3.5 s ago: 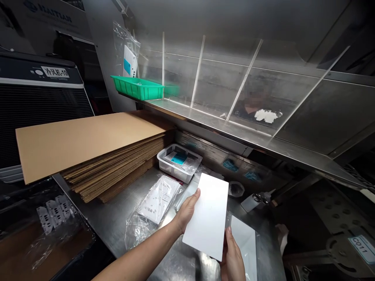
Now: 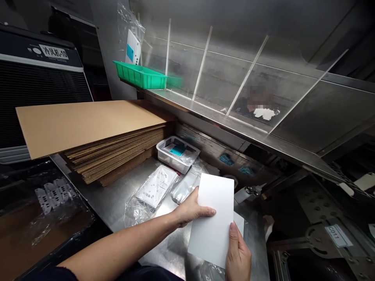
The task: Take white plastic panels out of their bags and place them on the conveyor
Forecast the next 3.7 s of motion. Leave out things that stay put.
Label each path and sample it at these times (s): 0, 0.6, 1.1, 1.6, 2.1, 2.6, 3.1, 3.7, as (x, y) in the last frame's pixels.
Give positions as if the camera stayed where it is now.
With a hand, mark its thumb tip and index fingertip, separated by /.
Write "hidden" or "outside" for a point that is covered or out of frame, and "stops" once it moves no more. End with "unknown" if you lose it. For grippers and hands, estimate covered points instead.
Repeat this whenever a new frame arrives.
white plastic panel: (212, 219) (213, 219) (218, 219) (217, 216) (204, 216) (198, 213) (186, 189) (187, 187)
small white block: hidden hidden hidden hidden hidden (215, 189) (215, 189) (232, 181)
left hand: (216, 212)/(210, 192) (218, 214)/(209, 190) (217, 209)/(219, 193) (213, 219)/(213, 201) (190, 199)/(202, 202) (185, 268)/(195, 195) (176, 171)/(192, 185) (190, 180)/(192, 185)
right hand: (233, 224)/(227, 222) (233, 227)/(228, 226) (233, 226)/(219, 223) (230, 228)/(218, 218) (206, 229)/(208, 220) unknown

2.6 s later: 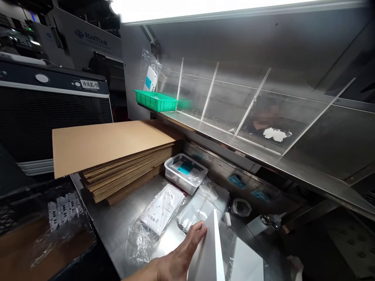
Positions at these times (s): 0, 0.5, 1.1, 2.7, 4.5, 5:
white plastic panel: (210, 251) (195, 220) (193, 219) hidden (224, 252) outside
clear plastic bag: hidden hidden hidden (205, 211) (220, 271) outside
small white block: (227, 219) (227, 219) (246, 209) (234, 219) stops
left hand: outside/(205, 226) (186, 196)/(202, 212) (200, 207)/(202, 212) unknown

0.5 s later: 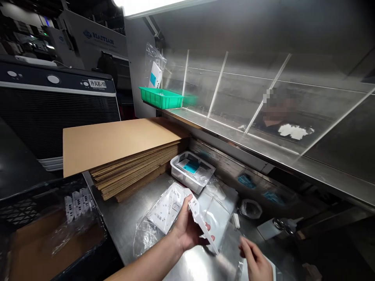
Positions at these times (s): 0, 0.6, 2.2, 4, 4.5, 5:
white plastic panel: (202, 222) (200, 221) hidden (233, 258) outside outside
clear plastic bag: hidden hidden (212, 211) (229, 279) outside outside
small white block: (236, 221) (257, 212) (243, 222) stops
left hand: (192, 198)/(209, 216) (208, 210)/(209, 215) unknown
right hand: (245, 239)/(243, 239) (258, 213)/(257, 211) (210, 236)/(207, 235) (235, 263)/(238, 255) outside unknown

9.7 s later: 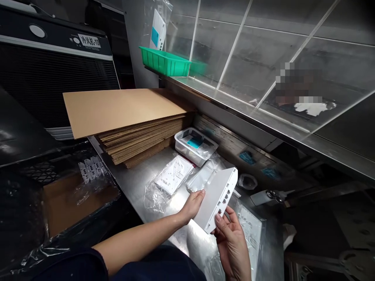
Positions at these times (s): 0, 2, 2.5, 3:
white plastic panel: (217, 200) (194, 181) (176, 215) (197, 203)
left hand: (206, 190)/(209, 201) (182, 161)/(194, 173) (177, 203)/(186, 211) (200, 201)/(197, 195)
right hand: (219, 215)/(222, 203) (200, 215)/(201, 219) (208, 200)/(208, 201) (226, 180)/(223, 184)

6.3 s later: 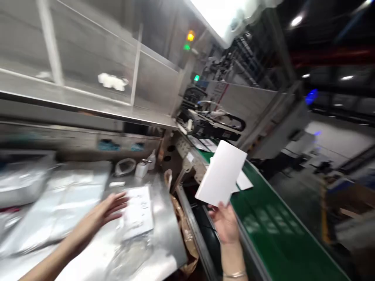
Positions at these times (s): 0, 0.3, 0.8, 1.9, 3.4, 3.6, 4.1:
white plastic panel: (221, 174) (88, 215) (0, 269) outside (48, 230) (17, 253) (12, 262)
left hand: (116, 193)/(127, 194) (51, 210)/(81, 200) outside/(11, 245) outside (24, 270)/(19, 236) outside/(12, 248) outside/(22, 263)
right hand: (221, 204)/(222, 197) (81, 261)/(101, 235) outside/(41, 279) (120, 201)/(122, 200) (65, 244)/(59, 247) (47, 251)/(60, 237) outside/(13, 271)

